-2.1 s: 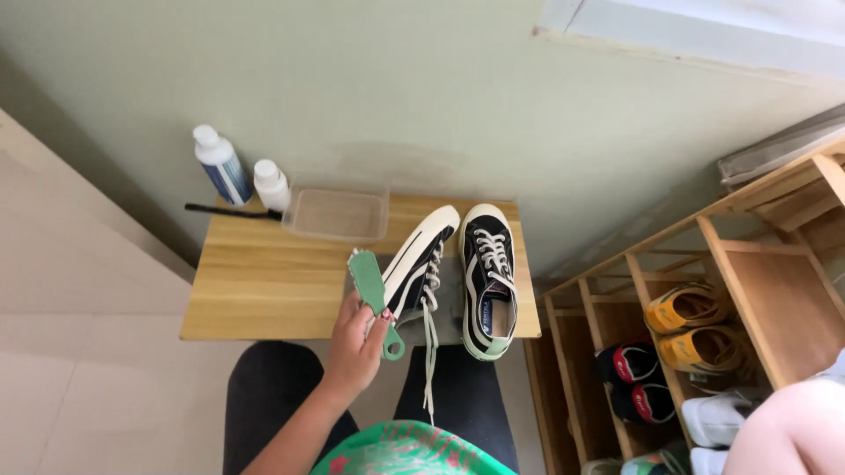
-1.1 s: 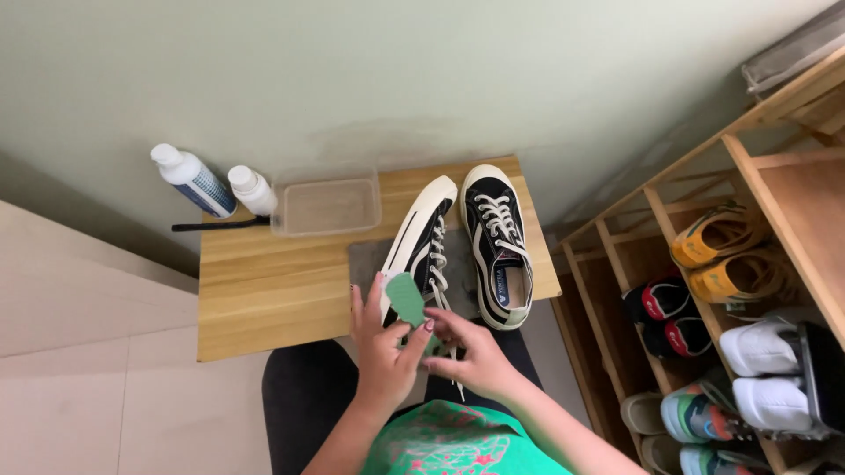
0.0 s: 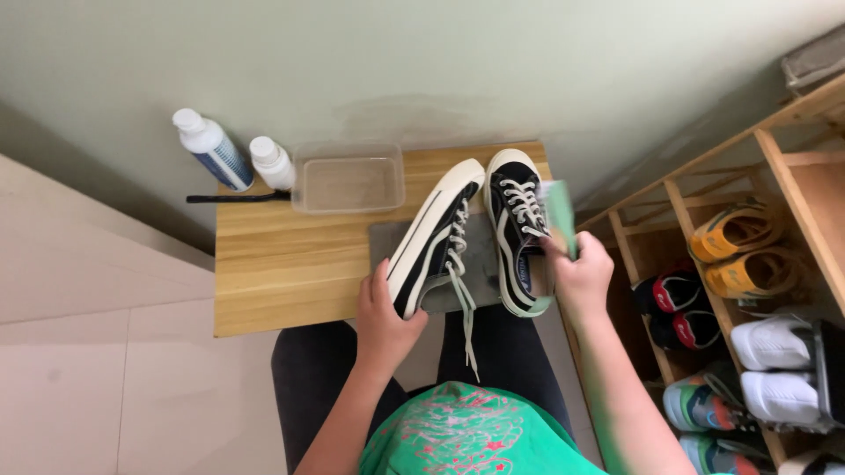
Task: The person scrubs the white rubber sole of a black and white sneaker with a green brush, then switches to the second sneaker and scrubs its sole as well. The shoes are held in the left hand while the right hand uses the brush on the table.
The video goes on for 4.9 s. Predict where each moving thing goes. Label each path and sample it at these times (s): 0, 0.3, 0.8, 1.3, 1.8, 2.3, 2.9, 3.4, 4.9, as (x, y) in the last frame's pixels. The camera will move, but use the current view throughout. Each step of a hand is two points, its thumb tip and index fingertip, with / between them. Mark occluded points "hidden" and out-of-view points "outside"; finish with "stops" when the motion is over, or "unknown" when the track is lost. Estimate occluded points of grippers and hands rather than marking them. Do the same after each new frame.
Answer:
green scrubbing brush: (562, 227) (561, 224) (571, 212) (490, 206) (496, 198) (426, 193) (381, 185) (405, 194) (486, 258)
black and white sneaker with loose laces: (433, 240) (425, 233) (449, 238) (456, 242) (457, 242) (454, 243) (452, 244) (450, 247) (437, 264)
black and white sneaker: (519, 232) (520, 231) (531, 218) (534, 211) stops
left hand: (415, 313)/(384, 259) (421, 304)/(380, 257) (445, 309)/(403, 260) (454, 317)/(421, 267) (455, 311)/(427, 269) (454, 311)/(426, 269) (452, 312)/(422, 271) (449, 314)/(409, 265) (439, 340)/(417, 328)
right hand: (542, 243)/(562, 254) (555, 249)/(554, 246) (571, 234)/(577, 233) (507, 230)/(494, 214) (518, 220)/(502, 200) (444, 200)/(434, 182) (403, 193)/(384, 180) (428, 206)/(416, 190) (501, 293)/(493, 258)

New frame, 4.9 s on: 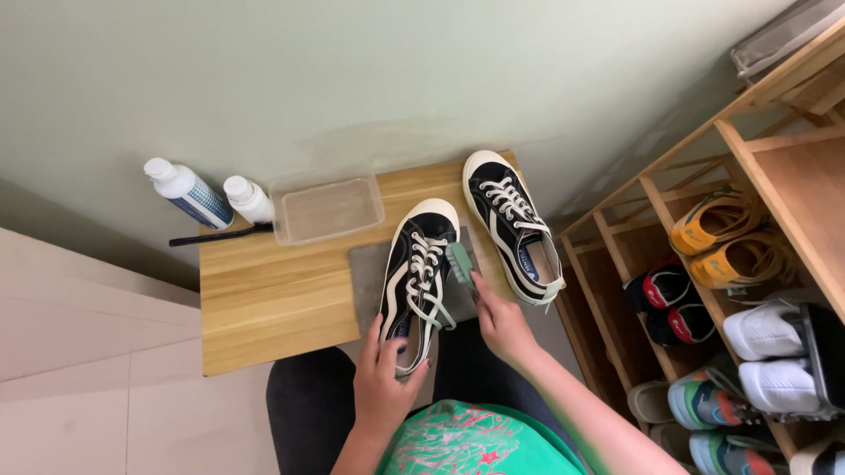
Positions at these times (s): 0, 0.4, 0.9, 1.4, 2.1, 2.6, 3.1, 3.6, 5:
green scrubbing brush: (466, 272) (434, 341) (439, 292) (442, 279) (481, 241) (485, 237) (483, 247) (465, 261) (480, 247)
black and white sneaker with loose laces: (416, 284) (409, 273) (401, 278) (398, 269) (410, 278) stops
left hand: (423, 359)/(400, 349) (387, 341)/(357, 360) (368, 341)/(350, 341) (389, 337)/(375, 300) (372, 341)/(390, 293) (392, 327)/(395, 300) (387, 325)/(395, 298) (387, 325)/(389, 295) (384, 327)/(401, 331)
right hand: (485, 306)/(474, 272) (464, 361)/(443, 341) (468, 311)/(450, 286) (469, 303)/(450, 279) (503, 270)/(485, 247) (512, 261)/(491, 244) (517, 263)/(515, 268) (499, 272)/(478, 255) (511, 263)/(492, 244)

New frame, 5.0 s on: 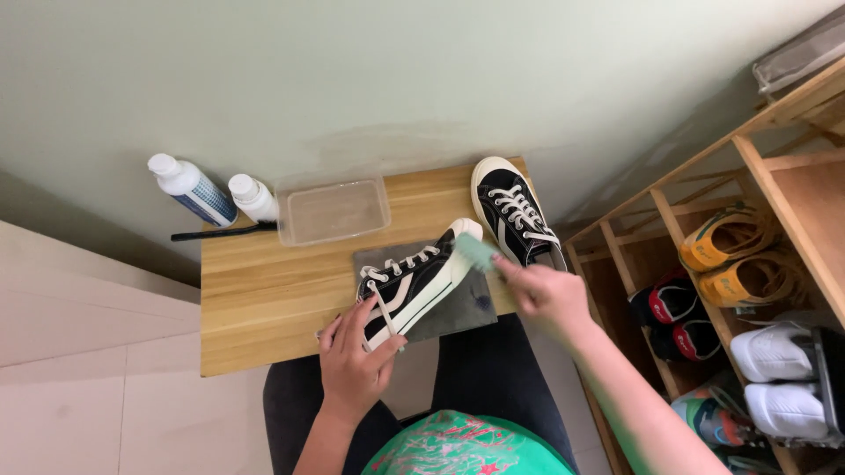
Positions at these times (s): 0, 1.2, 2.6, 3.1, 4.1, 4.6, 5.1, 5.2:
green scrubbing brush: (486, 259) (500, 248) (499, 246) (501, 234) (474, 264) (457, 283) (436, 307) (454, 286)
left hand: (385, 338)/(402, 343) (375, 339)/(385, 350) (376, 340)/(381, 351) stops
right hand: (517, 276)/(499, 256) (522, 282)/(506, 258) (514, 274)/(504, 247) (511, 248)/(501, 231) (500, 293)/(482, 269) (491, 303)/(470, 283) (473, 319)/(452, 301) (488, 309)/(465, 288)

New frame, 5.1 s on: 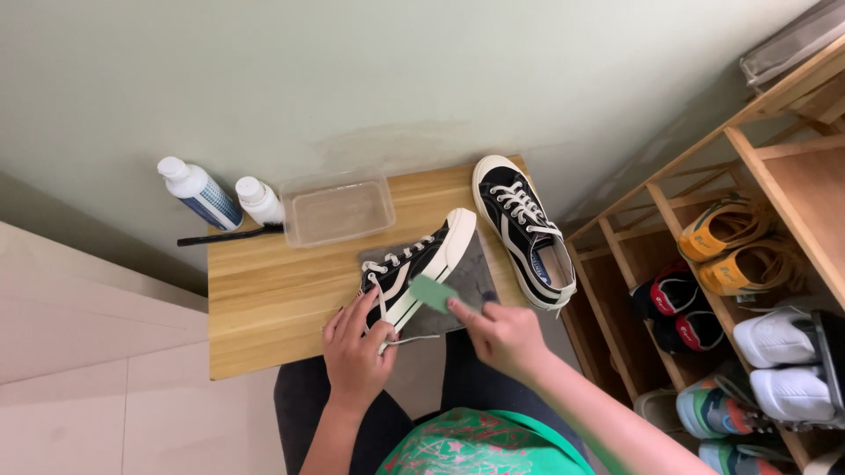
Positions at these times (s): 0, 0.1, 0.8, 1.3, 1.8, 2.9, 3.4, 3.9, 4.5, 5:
green scrubbing brush: (444, 301) (461, 280) (477, 252) (482, 271) (471, 268) (466, 272) (443, 303) (469, 263) stops
left hand: (384, 329)/(387, 343) (385, 328)/(387, 343) (386, 328)/(388, 343) (386, 330)/(387, 345) (406, 320)/(399, 341) (402, 324)/(404, 341) (397, 331)/(404, 342) (338, 368)/(340, 355) (381, 302)/(357, 258) (320, 314)/(318, 274)
right hand: (481, 312)/(459, 294) (495, 302)/(471, 281) (502, 283)/(481, 262) (511, 292)/(488, 276) (486, 301)/(466, 285) (490, 299)/(471, 285) (482, 313)/(458, 294) (493, 288)/(474, 273) stops

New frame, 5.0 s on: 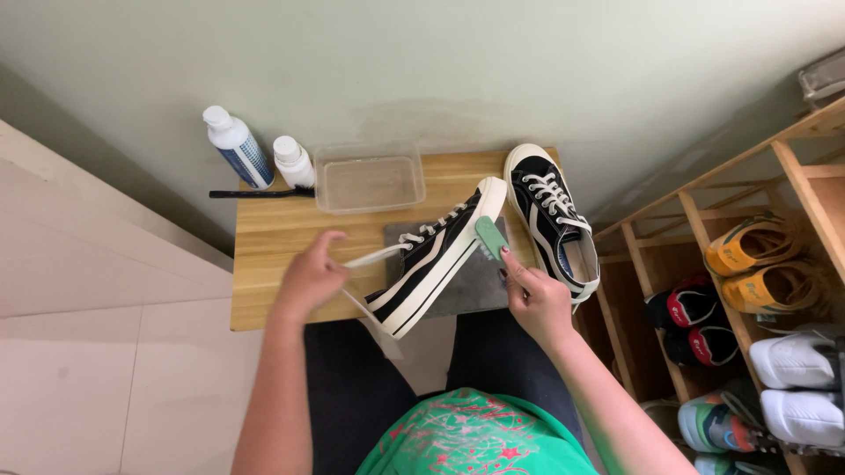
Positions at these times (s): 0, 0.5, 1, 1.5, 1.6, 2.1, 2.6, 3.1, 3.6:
green scrubbing brush: (496, 245) (497, 248) (483, 257) (492, 247) (498, 238) (484, 266) (482, 277) (523, 241) (478, 306)
black and white sneaker with loose laces: (434, 259) (439, 260) (438, 252) (441, 257) (442, 255) (443, 255) (452, 257) (459, 258) (452, 257)
left hand: (347, 278)/(347, 239) (393, 274)/(376, 245) (400, 277)/(401, 252) (402, 282)/(404, 261) (401, 284)/(403, 262) (400, 285)/(396, 270) (412, 288)/(409, 280) (415, 291)/(415, 284) (411, 291)/(403, 279)
right hand: (514, 276)/(502, 256) (512, 277)/(501, 257) (501, 289)/(484, 275) (514, 277)/(499, 258) (511, 278)/(495, 258) (512, 291)/(493, 274) (513, 297)/(494, 282) (534, 276)/(519, 256) (511, 323)/(490, 303)

